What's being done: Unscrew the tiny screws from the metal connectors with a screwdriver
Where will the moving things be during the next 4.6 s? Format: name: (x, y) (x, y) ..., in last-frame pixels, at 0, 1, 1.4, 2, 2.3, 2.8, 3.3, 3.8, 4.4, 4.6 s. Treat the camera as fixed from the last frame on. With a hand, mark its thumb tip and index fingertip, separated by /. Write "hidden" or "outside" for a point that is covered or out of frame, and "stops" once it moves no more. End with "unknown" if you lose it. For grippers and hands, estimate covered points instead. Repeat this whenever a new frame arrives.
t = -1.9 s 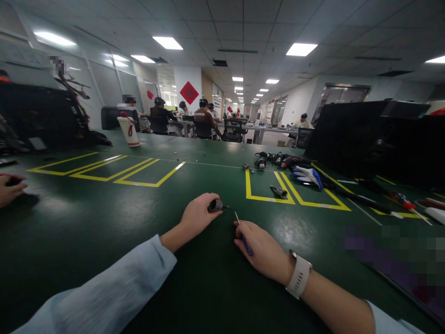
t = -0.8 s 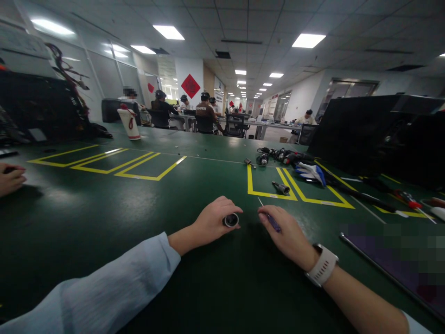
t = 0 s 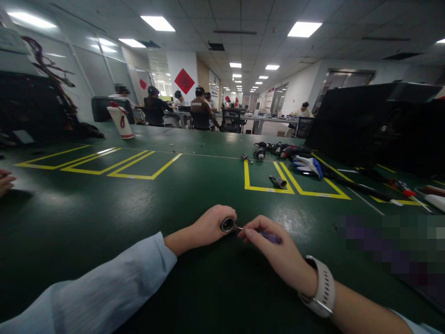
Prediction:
purple-handled screwdriver: (259, 234) (257, 225) (256, 236) (256, 226) (256, 229) (260, 232) (261, 229) (258, 224) stops
right hand: (246, 230)/(243, 236) (252, 222)/(248, 226) (245, 234)/(240, 236) (251, 221)/(248, 225) (248, 226)/(245, 229) (250, 227)/(245, 232) (249, 225)/(246, 232) (252, 222)/(249, 226) stops

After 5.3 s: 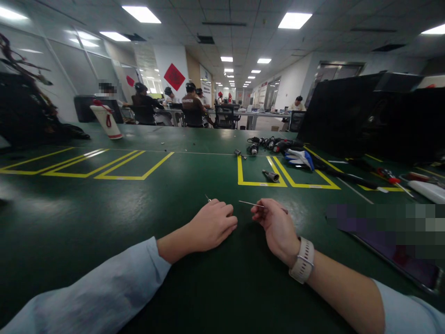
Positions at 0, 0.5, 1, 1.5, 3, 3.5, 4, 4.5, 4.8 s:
cylindrical metal connector: hidden hidden (214, 202) hidden (223, 212) (224, 211) (222, 213) stops
purple-handled screwdriver: (264, 207) (263, 208) (262, 213) (267, 214) (258, 223) (252, 236) (251, 238) stops
left hand: (235, 227)/(231, 229) (242, 241)/(233, 228) (219, 207)/(222, 203) (232, 232)/(235, 227) (221, 223)/(230, 199) (226, 220)/(231, 201) (225, 216)/(230, 203) stops
right hand: (261, 198)/(261, 203) (257, 200)/(256, 203) (255, 201)/(252, 211) (254, 203)/(255, 215) (248, 217)/(242, 224) (240, 232)/(230, 231) (239, 235)/(225, 233) (238, 237)/(225, 235) (238, 238)/(225, 236)

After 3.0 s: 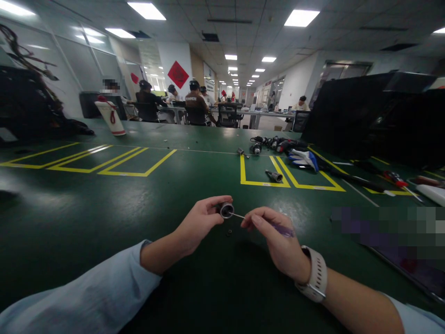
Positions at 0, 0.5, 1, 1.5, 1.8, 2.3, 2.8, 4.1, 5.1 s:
purple-handled screwdriver: (262, 224) (256, 236) (254, 238) (253, 239) (253, 242) (264, 236) (258, 230) (262, 235) (254, 244)
left hand: (224, 222)/(233, 198) (229, 219)/(234, 200) (227, 215)/(232, 202) (227, 215)/(233, 203) (228, 215)/(234, 203) (227, 209)/(230, 201) (226, 210)/(229, 200) (228, 215)/(231, 200) (231, 212)/(235, 204)
right hand: (252, 217)/(245, 224) (243, 232)/(233, 230) (242, 235)/(228, 233) (241, 237)/(228, 235) (241, 238)/(227, 236) (249, 225)/(243, 240) (245, 220)/(244, 237) (251, 227)/(239, 234) (242, 238)/(232, 241)

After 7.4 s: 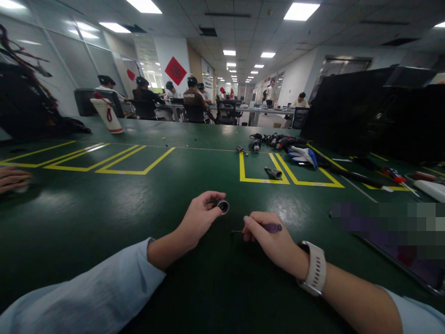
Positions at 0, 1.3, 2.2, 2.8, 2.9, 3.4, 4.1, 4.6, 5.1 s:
cylindrical metal connector: (222, 207) (228, 211) (207, 186) (208, 167) (209, 168) (211, 180) (233, 229) (234, 232) (234, 234)
purple-handled screwdriver: (258, 229) (255, 234) (254, 223) (256, 212) (257, 212) (265, 215) (279, 239) (274, 230) (275, 234)
left hand: (225, 210)/(226, 197) (228, 213)/(231, 206) (209, 184)/(210, 181) (210, 170)/(210, 166) (213, 171)/(211, 165) (219, 187)/(213, 182) (247, 236)/(239, 232) (242, 235)/(239, 237) (241, 234)/(238, 238)
right hand: (245, 218)/(246, 239) (242, 228)/(234, 234) (244, 218)/(238, 224) (247, 204)/(243, 214) (247, 204)/(243, 213) (256, 207)/(251, 217) (263, 228)/(260, 247) (261, 217)/(257, 234) (259, 223)/(255, 242)

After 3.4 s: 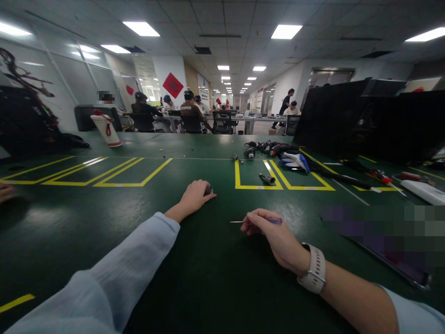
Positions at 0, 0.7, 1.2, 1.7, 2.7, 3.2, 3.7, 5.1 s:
cylindrical metal connector: (208, 189) (228, 237) (229, 239) (230, 242) (229, 240) (228, 240) (227, 238) (224, 232)
purple-handled screwdriver: (257, 221) (269, 243) (265, 235) (266, 238) (262, 234) (262, 235) (261, 234) (261, 241)
left hand: (216, 196)/(210, 191) (242, 242)/(235, 239) (237, 241)/(235, 244) (237, 241)/(234, 245) (238, 242)/(235, 245) (237, 242)/(234, 244) (237, 241)/(234, 244) (236, 235)/(232, 237)
right hand: (248, 213)/(244, 224) (253, 233)/(251, 251) (252, 223)/(249, 240) (251, 228)/(248, 247) (253, 222)/(250, 236) (252, 224)/(248, 240) (251, 224)/(245, 238) (249, 233)/(240, 244)

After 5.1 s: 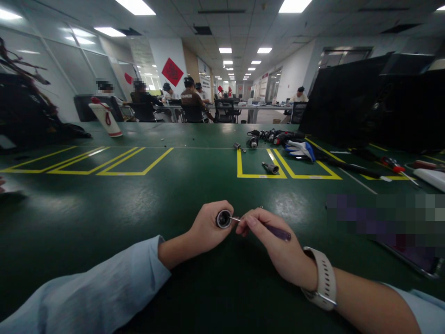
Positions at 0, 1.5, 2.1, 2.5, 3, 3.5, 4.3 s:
cylindrical metal connector: (223, 219) (226, 228) (225, 226) (227, 228) (225, 226) (223, 221) (220, 221)
left hand: (235, 222)/(231, 223) (238, 230)/(234, 233) (238, 229)/(233, 230) (239, 232)/(234, 232) (237, 229)/(233, 230) (238, 227)/(231, 225) (239, 238)/(231, 231)

